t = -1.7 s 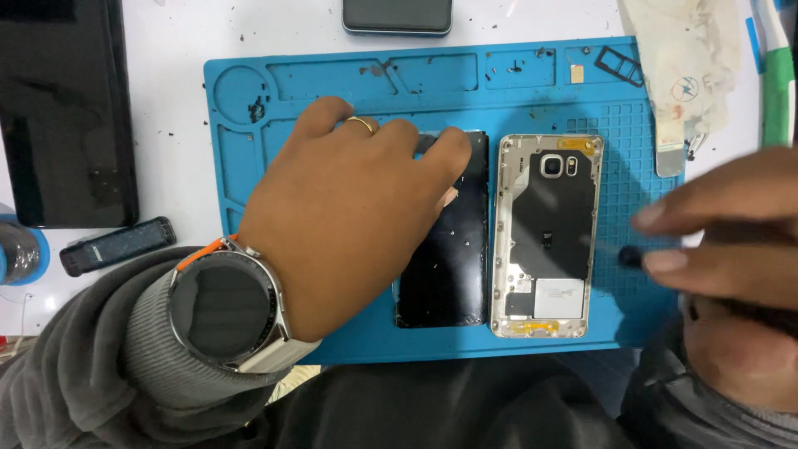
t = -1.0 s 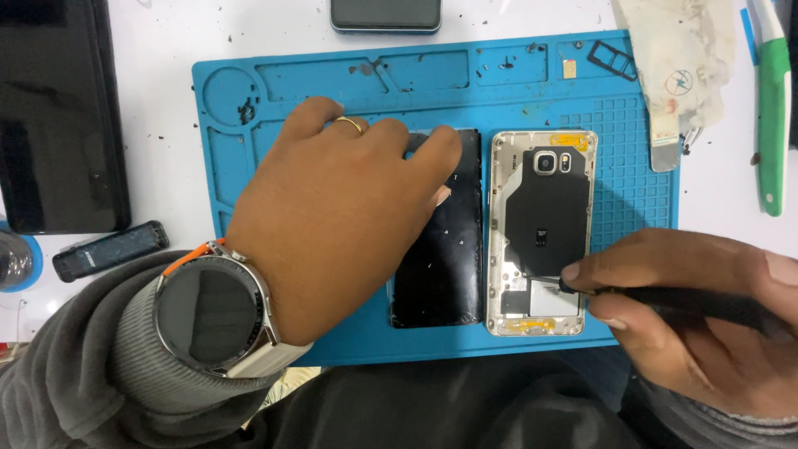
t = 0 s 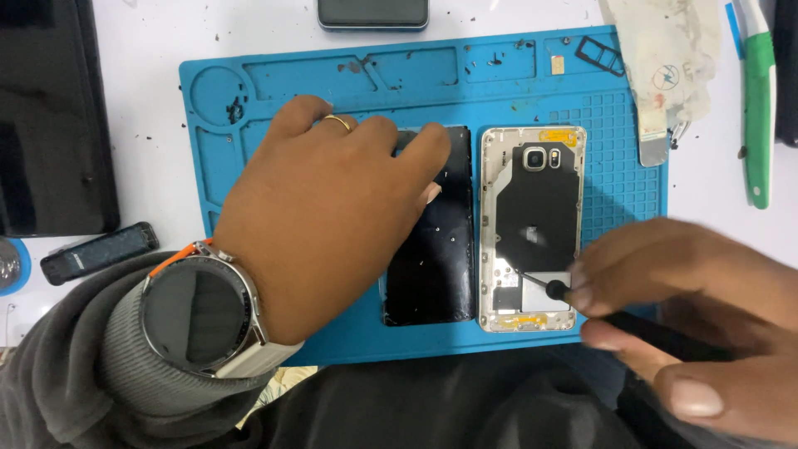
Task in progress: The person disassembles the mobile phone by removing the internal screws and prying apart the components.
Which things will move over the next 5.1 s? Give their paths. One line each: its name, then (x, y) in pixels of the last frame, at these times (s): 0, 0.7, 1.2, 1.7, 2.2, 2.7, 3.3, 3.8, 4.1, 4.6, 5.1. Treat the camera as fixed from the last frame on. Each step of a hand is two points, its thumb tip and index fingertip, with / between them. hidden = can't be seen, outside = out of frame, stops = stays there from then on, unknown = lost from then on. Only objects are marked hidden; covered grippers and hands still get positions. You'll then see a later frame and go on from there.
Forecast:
black and yellow precision screwdriver: (623, 324) (620, 322) (621, 353) (579, 369) (630, 330) (668, 310) (671, 302) (566, 246) (521, 235) (514, 225) (505, 231)
opened gold-framed smartphone: (531, 229) (531, 229) (531, 229) (531, 229) (536, 206) stops
right hand: (626, 365)/(641, 370) (625, 356)/(608, 292) (649, 404)/(566, 311) (564, 377)/(558, 334) (595, 341)/(591, 281) (649, 303)/(606, 280) (634, 293)/(634, 283) (548, 285)/(639, 159) (527, 266)/(567, 168) (518, 286)/(534, 176) (520, 286)/(518, 181)

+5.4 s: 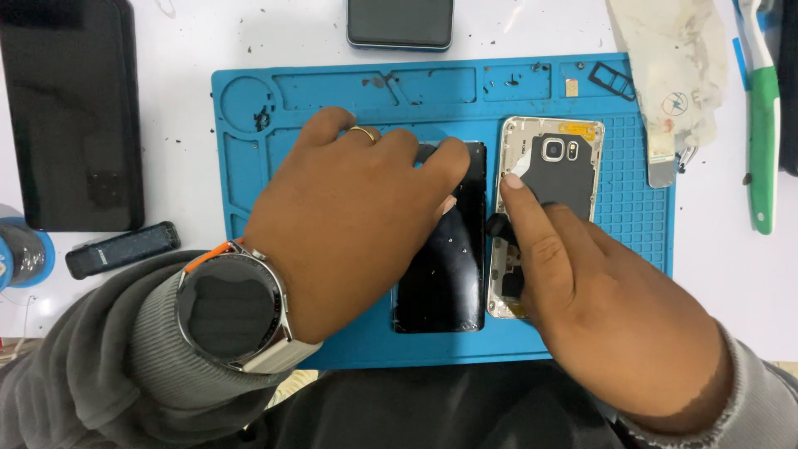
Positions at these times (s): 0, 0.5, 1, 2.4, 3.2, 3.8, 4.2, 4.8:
black and yellow precision screwdriver: (503, 229) (546, 225) (509, 235) (710, 284) (640, 299) (591, 313) (605, 318) (585, 348)
left hand: (437, 197)/(435, 172) (438, 195)/(435, 171) (442, 196)/(437, 172) (438, 199)/(436, 172) (437, 198)/(435, 162) (408, 199)/(435, 165) (432, 194)/(429, 166) (431, 206)/(423, 180)
right hand: (522, 279)/(512, 190) (544, 284)/(544, 186) (533, 281)/(512, 203) (687, 298)/(656, 240) (595, 299)/(566, 271) (572, 357)/(604, 312) (579, 342)/(535, 286) (555, 353)/(576, 399)

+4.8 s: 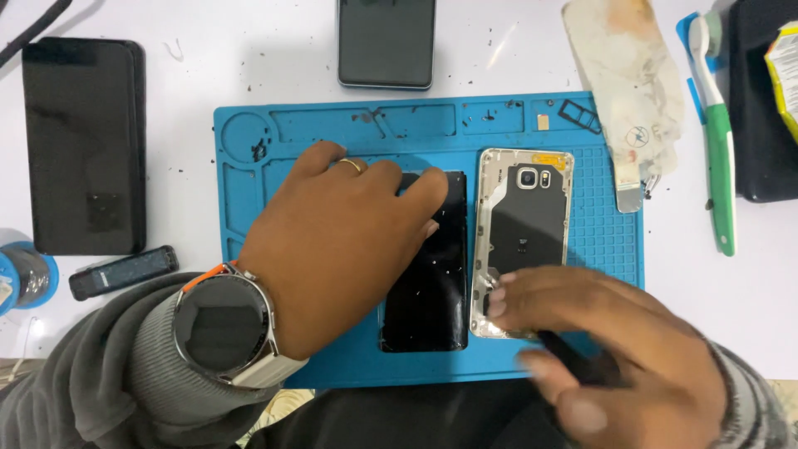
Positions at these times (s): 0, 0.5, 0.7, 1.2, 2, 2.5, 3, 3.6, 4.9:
black and yellow precision screwdriver: (561, 349) (576, 344) (584, 323) (598, 313) (584, 322) (604, 319) (605, 340) (608, 284) (512, 257)
left hand: (424, 223)/(417, 199) (429, 221)/(422, 196) (429, 221)/(421, 191) (432, 224)/(427, 199) (412, 261)/(459, 257) (415, 264)/(471, 251) (415, 263)/(470, 250) (406, 253)/(448, 254) (406, 229)/(434, 211)
right hand: (538, 357)/(549, 391) (540, 373)/(583, 392) (559, 346)/(606, 323) (578, 327)/(601, 275) (611, 325)/(584, 264) (583, 309)/(583, 292) (576, 326)/(538, 322) (566, 292)/(679, 188) (521, 283)/(552, 189)

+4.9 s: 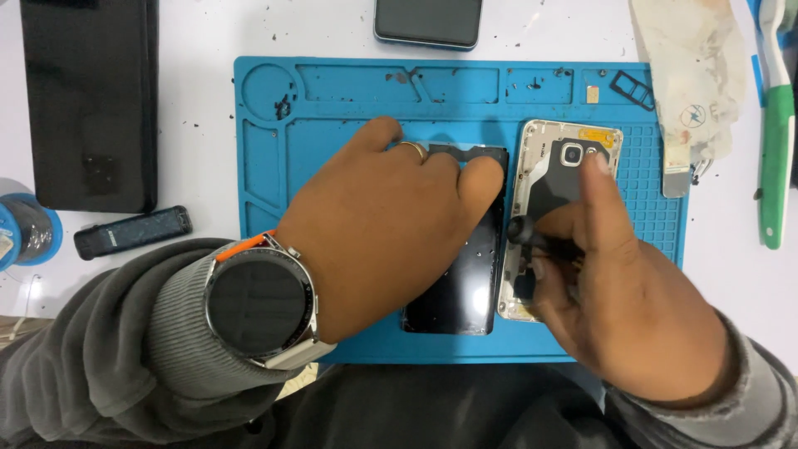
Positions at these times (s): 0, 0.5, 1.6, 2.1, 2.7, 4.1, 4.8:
black and yellow precision screwdriver: (541, 242) (532, 245) (517, 262) (736, 283) (655, 274) (588, 307) (617, 306)
right hand: (544, 270)/(600, 170) (534, 281)/(569, 177) (523, 282)/(564, 174) (769, 255)/(702, 229) (585, 268)/(582, 245) (632, 325)/(587, 259) (592, 309)/(563, 276)

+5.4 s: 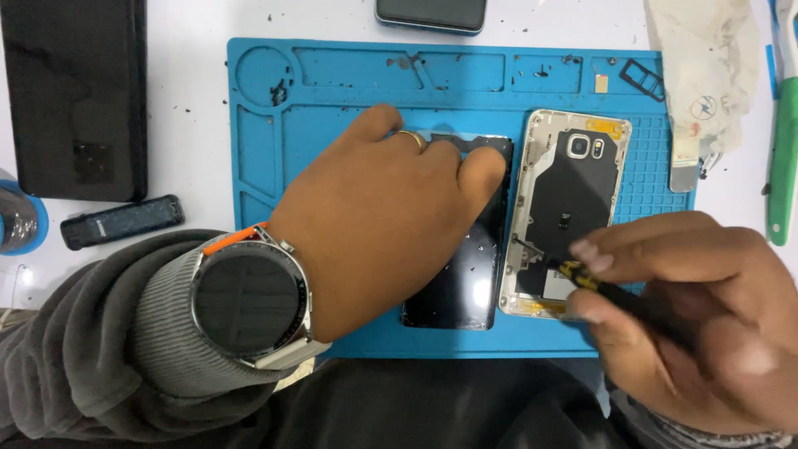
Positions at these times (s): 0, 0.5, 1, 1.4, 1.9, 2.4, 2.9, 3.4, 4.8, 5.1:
black and yellow precision screwdriver: (623, 299) (649, 290) (615, 308) (716, 270) (717, 215) (710, 213) (711, 206) (710, 192) (608, 291) (605, 304)
left hand: (428, 195)/(458, 182) (432, 191)/(455, 186) (437, 192)/(456, 184) (413, 213)/(473, 203) (489, 224)/(491, 236) (505, 206)/(494, 234) (489, 197)/(491, 234) (497, 188)/(498, 227) (441, 225)/(513, 216) (444, 212)/(491, 224)
right hand: (590, 301)/(683, 308) (627, 296)/outside (603, 331)/(622, 250) (700, 257)/(671, 249) (707, 213)/(691, 200) (685, 207)/(658, 196) (687, 205)/(666, 181) (689, 192)/(668, 169) (598, 321)/(594, 247) (589, 350)/(603, 300)

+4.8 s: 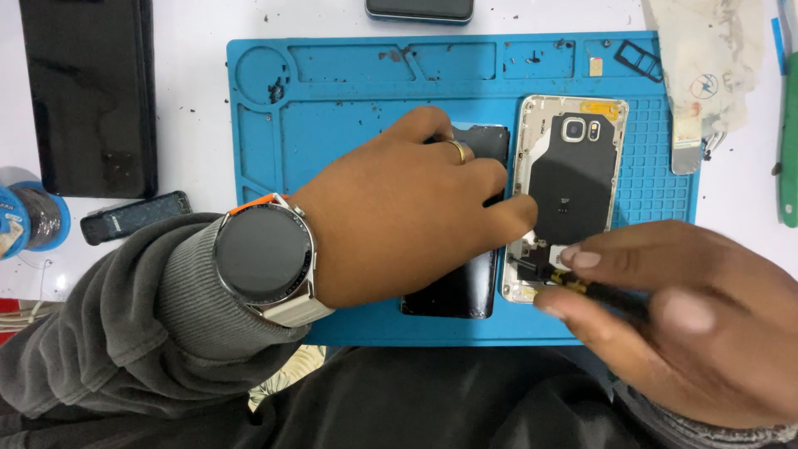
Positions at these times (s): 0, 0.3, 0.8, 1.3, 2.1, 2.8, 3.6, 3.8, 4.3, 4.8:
black and yellow precision screwdriver: (605, 293) (598, 307) (611, 311) (601, 314) (628, 314) (632, 312) (718, 227) (715, 198) (612, 188) (608, 178)
left hand: (438, 229)/(509, 218) (441, 215)/(487, 226) (433, 218)/(488, 223) (434, 213)/(480, 224) (433, 216)/(497, 219) (427, 219)/(490, 220) (465, 256)/(494, 260) (488, 254)/(500, 260) (525, 251)/(492, 276) (518, 244)/(504, 263)
right hand: (595, 323)/(589, 248) (585, 353)/(593, 303) (612, 313)/(549, 274) (604, 337)/(589, 277) (600, 341)/(680, 292) (608, 311)/(582, 282) (723, 219)/(703, 196) (706, 197)/(696, 177) (593, 185)/(664, 94) (587, 183)/(675, 91)

